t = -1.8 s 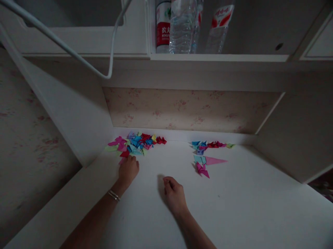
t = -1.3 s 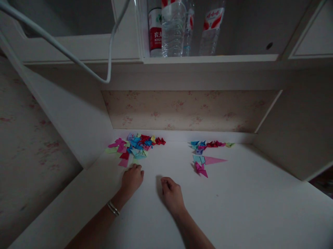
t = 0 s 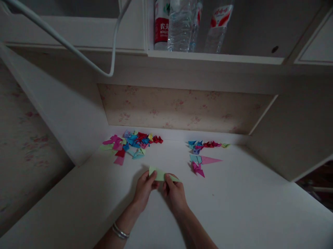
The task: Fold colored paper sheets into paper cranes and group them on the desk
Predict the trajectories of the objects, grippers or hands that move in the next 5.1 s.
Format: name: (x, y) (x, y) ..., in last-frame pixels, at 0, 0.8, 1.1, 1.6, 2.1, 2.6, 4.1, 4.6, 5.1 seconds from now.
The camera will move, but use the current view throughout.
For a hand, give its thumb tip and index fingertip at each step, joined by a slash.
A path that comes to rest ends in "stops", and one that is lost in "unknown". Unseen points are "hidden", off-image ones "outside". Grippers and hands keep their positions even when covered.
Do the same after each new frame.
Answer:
light green folded paper triangle: (160, 175) (162, 176) (162, 176) (162, 176) (162, 177) (162, 178) (200, 148) (216, 159) (214, 160)
left hand: (157, 172)/(157, 174) (158, 174)/(159, 176) (158, 174)/(159, 176) (158, 175)/(159, 176) (158, 175)/(159, 177) (159, 176)/(160, 177) (194, 145)/(194, 145) (215, 153)/(213, 152) (210, 156)/(209, 154)
right hand: (168, 175)/(164, 181) (171, 173)/(168, 187) (171, 172)/(168, 187) (169, 174)/(167, 189) (168, 174)/(166, 189) (168, 175)/(166, 190) (174, 171)/(168, 176) (166, 178)/(160, 179) (164, 177)/(160, 179)

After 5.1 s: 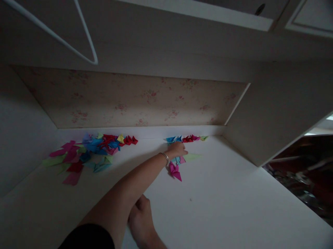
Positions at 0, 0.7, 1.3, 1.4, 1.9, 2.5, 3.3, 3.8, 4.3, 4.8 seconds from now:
left hand: (187, 154)/(186, 151) (127, 187)/(130, 188) (121, 201)/(124, 205) (120, 201)/(124, 205) (121, 201)/(123, 207) (121, 201)/(122, 208) (119, 201)/(122, 206) (114, 198)/(117, 200) (117, 199)/(118, 201) (104, 190)/(110, 187)
right hand: (125, 198)/(120, 202) (124, 206)/(120, 207) (120, 206)/(119, 209) (120, 206)/(119, 209) (120, 207)/(119, 209) (120, 207)/(119, 210) (116, 209)/(116, 211) (108, 173)/(107, 175) (98, 168)/(99, 169) (105, 169)/(109, 165)

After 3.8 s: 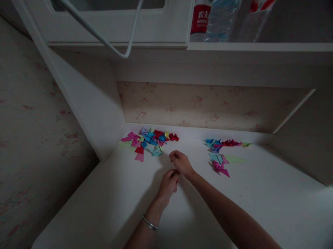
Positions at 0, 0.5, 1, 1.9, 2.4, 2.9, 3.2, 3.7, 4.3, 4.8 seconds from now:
light blue paper crane: (157, 151) (156, 152) (172, 149) (184, 173) (181, 169) stops
left hand: (180, 174)/(181, 176) (180, 176)/(181, 178) (172, 166)/(173, 167) (182, 177)/(181, 169) (181, 172)/(177, 168) (183, 173)/(180, 168) stops
right hand: (171, 156)/(169, 158) (158, 153)/(158, 154) (175, 151)/(175, 150) (189, 173)/(189, 169) (187, 175)/(185, 174) (189, 171)/(186, 173) stops

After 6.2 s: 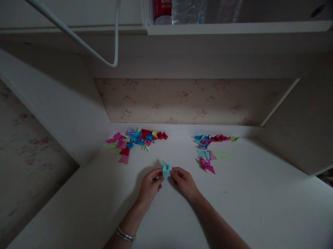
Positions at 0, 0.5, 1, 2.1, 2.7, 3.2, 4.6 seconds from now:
light blue paper crane: (166, 170) (176, 176) (235, 170) (216, 163) (216, 163) (218, 166) (218, 166)
left hand: (165, 176)/(165, 171) (164, 175)/(164, 170) (166, 176)/(165, 174) (167, 176)/(167, 176) (168, 178)/(168, 177) (168, 179)/(168, 177) (160, 163)/(162, 161)
right hand: (171, 171)/(169, 174) (180, 175)/(178, 178) (240, 173)/(238, 175) (222, 165)/(221, 169) (224, 167)/(220, 166) (241, 168)/(240, 167) (172, 181)/(170, 184)

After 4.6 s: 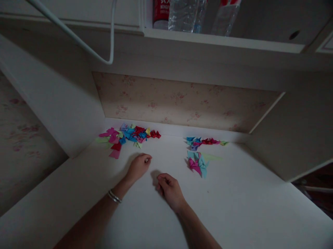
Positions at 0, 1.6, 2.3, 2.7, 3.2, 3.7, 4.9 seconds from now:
small light green paper crane: (137, 145) (157, 180) (162, 173) (162, 173) (163, 173) (163, 173) (164, 175)
left hand: (149, 160)/(152, 158) (159, 175)/(159, 177) (161, 172)/(159, 177) (160, 172)/(160, 177) (159, 172)/(159, 177) (160, 173)/(160, 169) (158, 171)/(159, 174)

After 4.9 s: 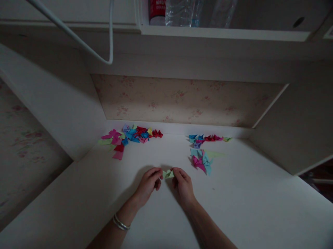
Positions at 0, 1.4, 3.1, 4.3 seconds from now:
small light green paper crane: (168, 174) (171, 176) (201, 146) (202, 146)
left hand: (162, 171)/(163, 174) (167, 175)/(167, 178) (199, 142)/(199, 143) (190, 143)/(188, 149)
right hand: (175, 169)/(171, 172) (176, 167)/(173, 170) (168, 177)/(163, 180) (168, 175)/(166, 183)

